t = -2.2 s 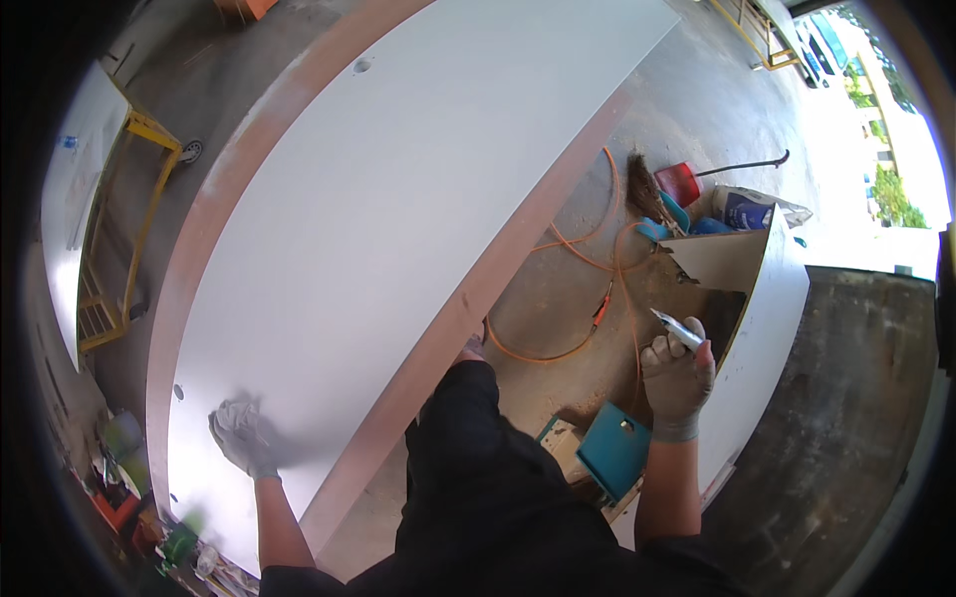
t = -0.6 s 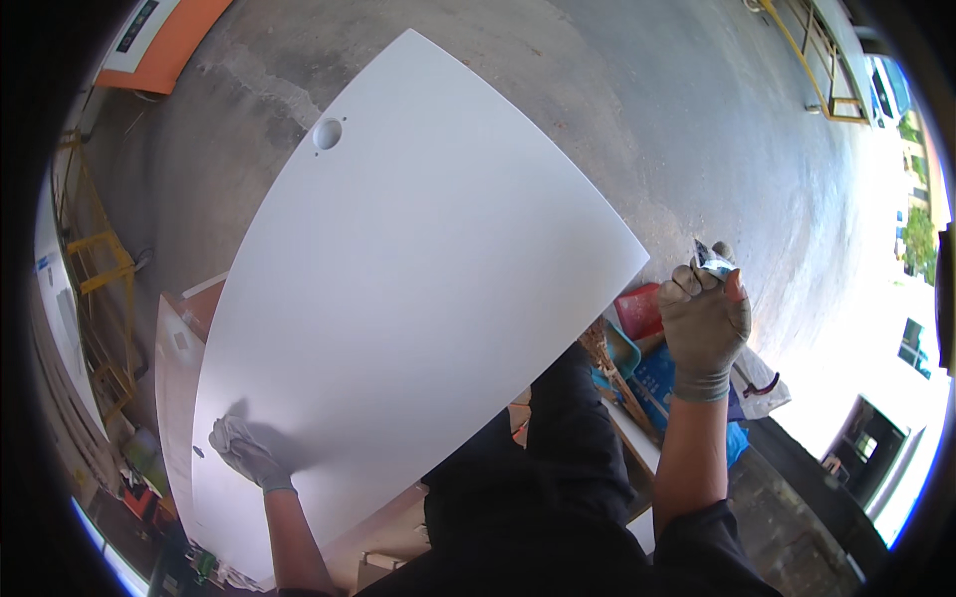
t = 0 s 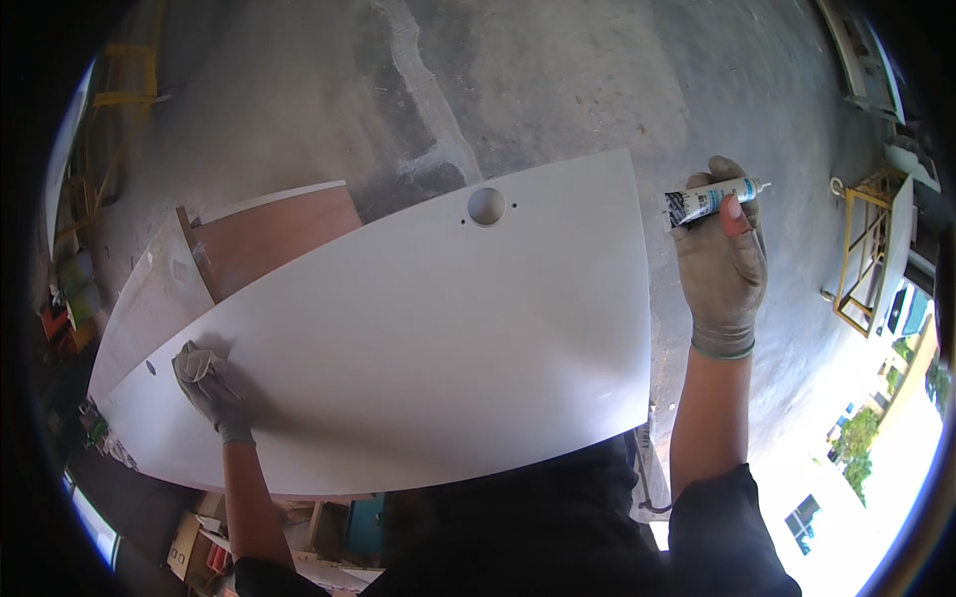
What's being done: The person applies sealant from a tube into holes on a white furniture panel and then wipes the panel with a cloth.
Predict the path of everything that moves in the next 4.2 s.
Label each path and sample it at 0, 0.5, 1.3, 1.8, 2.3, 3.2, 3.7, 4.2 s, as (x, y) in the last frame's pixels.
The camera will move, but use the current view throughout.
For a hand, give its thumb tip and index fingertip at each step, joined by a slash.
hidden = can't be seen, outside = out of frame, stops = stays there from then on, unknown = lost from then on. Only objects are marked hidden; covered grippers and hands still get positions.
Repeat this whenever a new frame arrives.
white sealant tube with blue label: (713, 199) (575, 112) (552, 95) (546, 121) (539, 117) (590, 93) (595, 146) (601, 133)
right hand: (742, 203)/(715, 163) (578, 101)/(564, 75) (551, 81)/(554, 63) (548, 112)/(547, 82) (533, 102)/(530, 74) (593, 90)/(591, 49) (604, 169)/(590, 107) (606, 144)/(593, 92)

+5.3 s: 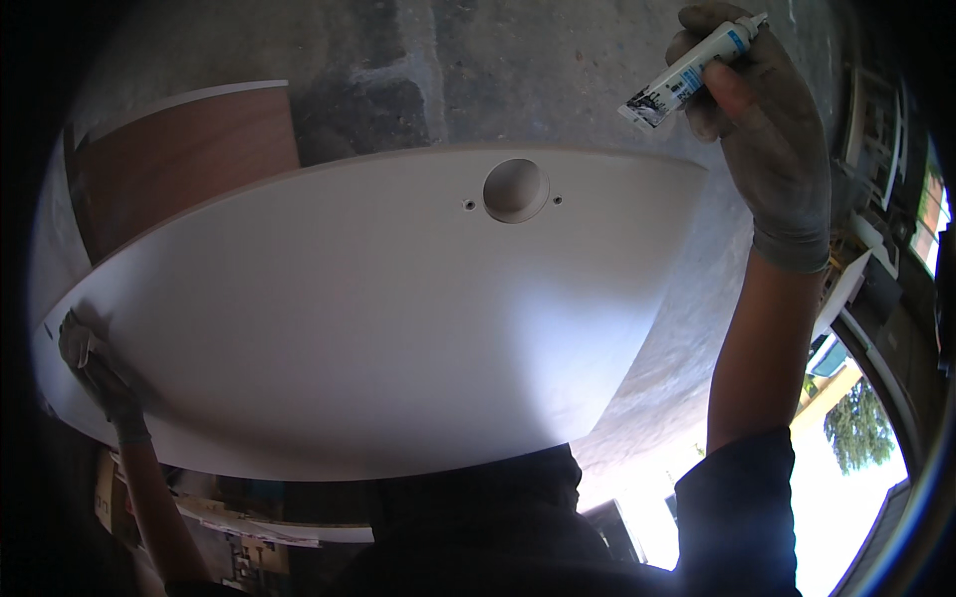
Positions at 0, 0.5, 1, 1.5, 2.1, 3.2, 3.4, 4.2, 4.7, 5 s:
white sealant tube with blue label: (689, 72) (685, 87) (716, 119) (732, 183) (675, 182) (762, 239) (726, 259) (684, 260) (732, 247) (728, 247)
right hand: (718, 59)/(699, 21) (707, 73)/(676, 24) (731, 118)/(730, 61) (719, 185)/(746, 158) (661, 188)/(679, 163) (791, 264)/(781, 236) (751, 266)/(736, 240) (720, 258)/(705, 241) (726, 267)/(719, 237) (716, 265)/(710, 239)

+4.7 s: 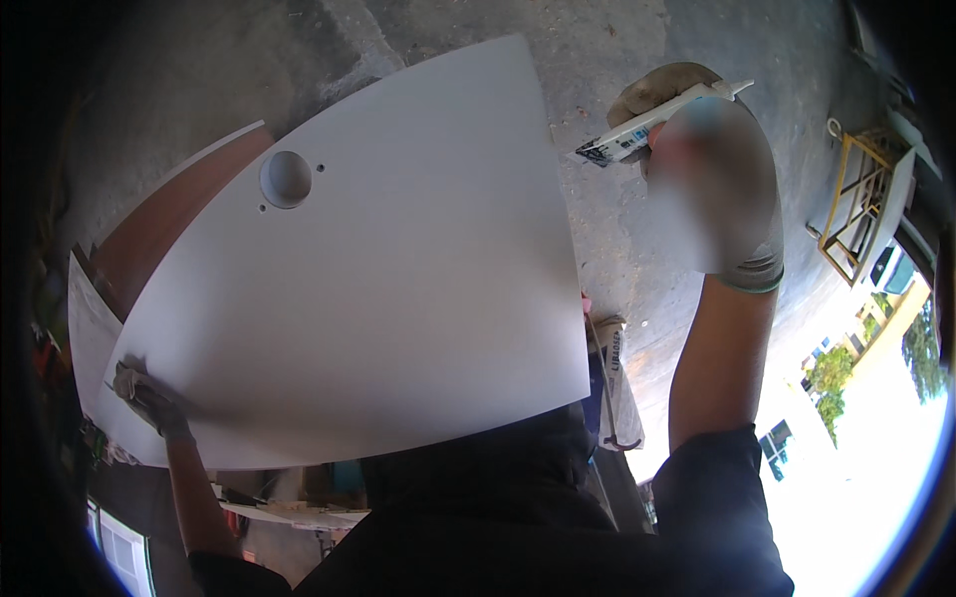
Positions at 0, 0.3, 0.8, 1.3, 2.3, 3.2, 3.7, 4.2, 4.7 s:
white sealant tube with blue label: (657, 122) (652, 124) (631, 137) (644, 99) (633, 200) (665, 144) (596, 153) (623, 140) (612, 156)
right hand: (651, 151)/(638, 115) (636, 153)/(625, 123) (630, 160)/(619, 130) (637, 139)/(618, 98) (615, 223)/(610, 186) (668, 151)/(651, 109) (646, 127)/(618, 100) (675, 131)/(647, 104) (659, 135)/(631, 109)

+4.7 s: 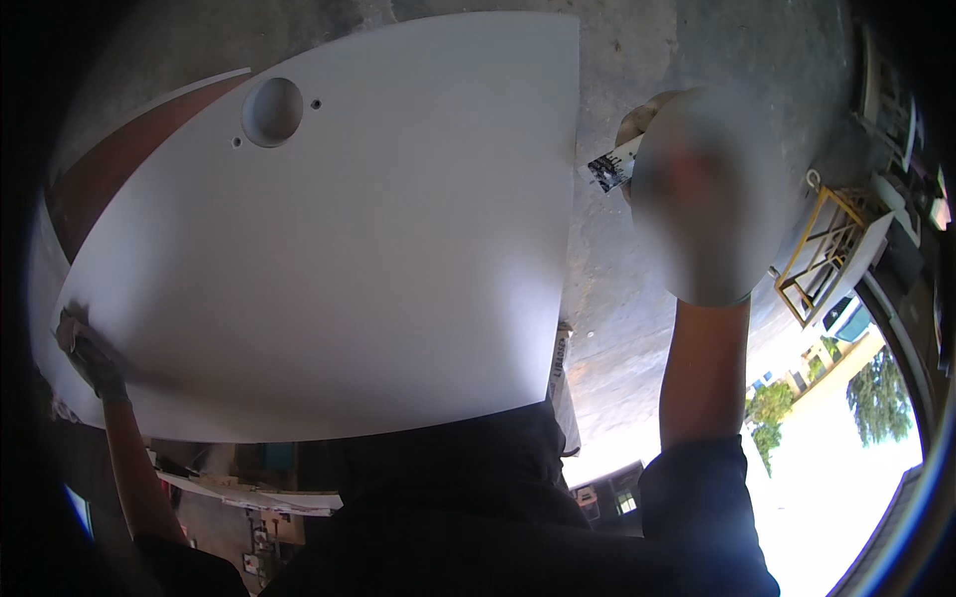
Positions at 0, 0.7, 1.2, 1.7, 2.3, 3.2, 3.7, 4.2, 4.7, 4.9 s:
white sealant tube with blue label: (623, 161) (662, 153) (658, 174) (665, 155) (634, 137) (653, 141) (695, 128) (680, 180) (666, 133) (655, 143)
right hand: (677, 151)/(651, 120) (678, 158)/(650, 114) (639, 195)/(641, 156) (647, 176)/(651, 127) (658, 134)/(622, 101) (664, 141)/(645, 111) (717, 138)/(685, 102) (684, 181)/(644, 178) (625, 160)/(629, 138) (620, 162)/(627, 146)

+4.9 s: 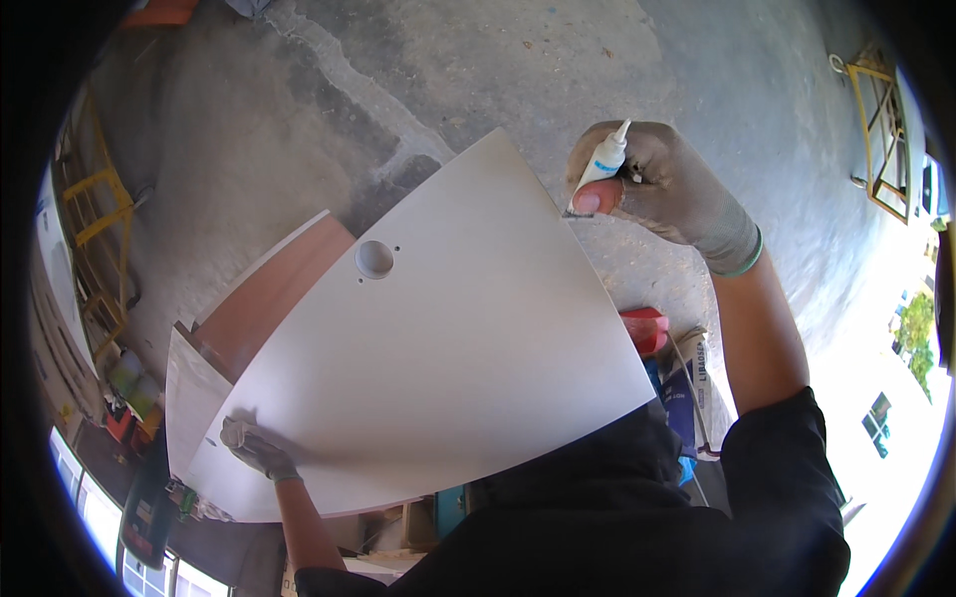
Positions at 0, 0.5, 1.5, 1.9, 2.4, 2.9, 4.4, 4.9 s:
white sealant tube with blue label: (599, 172) (603, 205) (626, 243) (649, 175) (418, 123) (383, 135) (375, 132) (372, 143)
right hand: (575, 204)/(588, 183) (581, 248)/(583, 209) (597, 266)/(605, 231) (640, 187)/(628, 143) (401, 139)/(399, 88) (364, 152)/(360, 109) (360, 143)/(345, 103) (358, 148)/(359, 113)

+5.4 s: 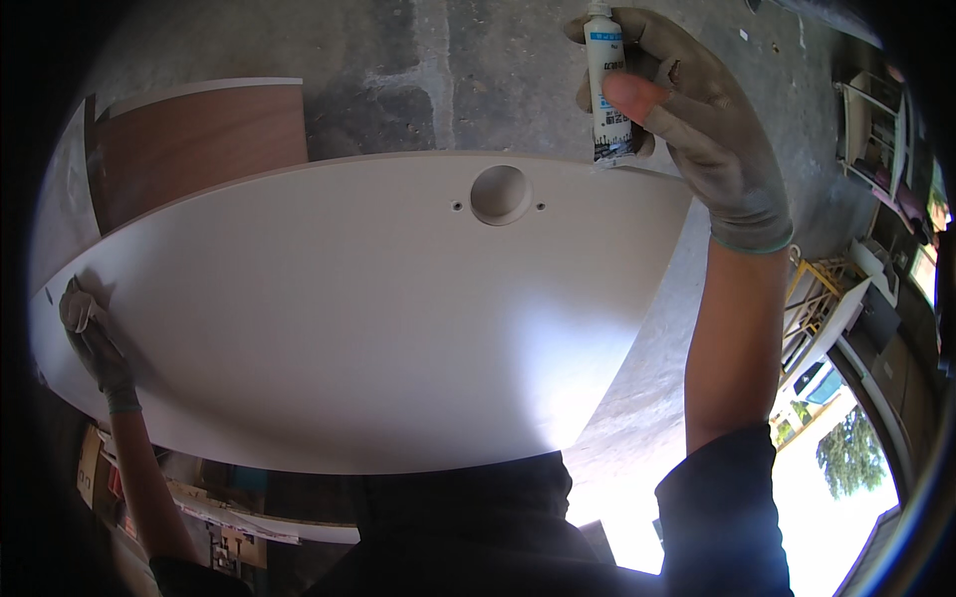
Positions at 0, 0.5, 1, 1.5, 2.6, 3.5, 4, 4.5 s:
white sealant tube with blue label: (608, 85) (613, 84) (615, 92) (628, 94) (663, 82) (685, 177) (682, 174) (758, 216)
right hand: (619, 74)/(592, 40) (619, 75)/(587, 38) (616, 84)/(580, 30) (619, 89)/(586, 37) (668, 82)/(649, 41) (669, 168)/(697, 157) (676, 174)/(705, 154) (768, 208)/(770, 202)

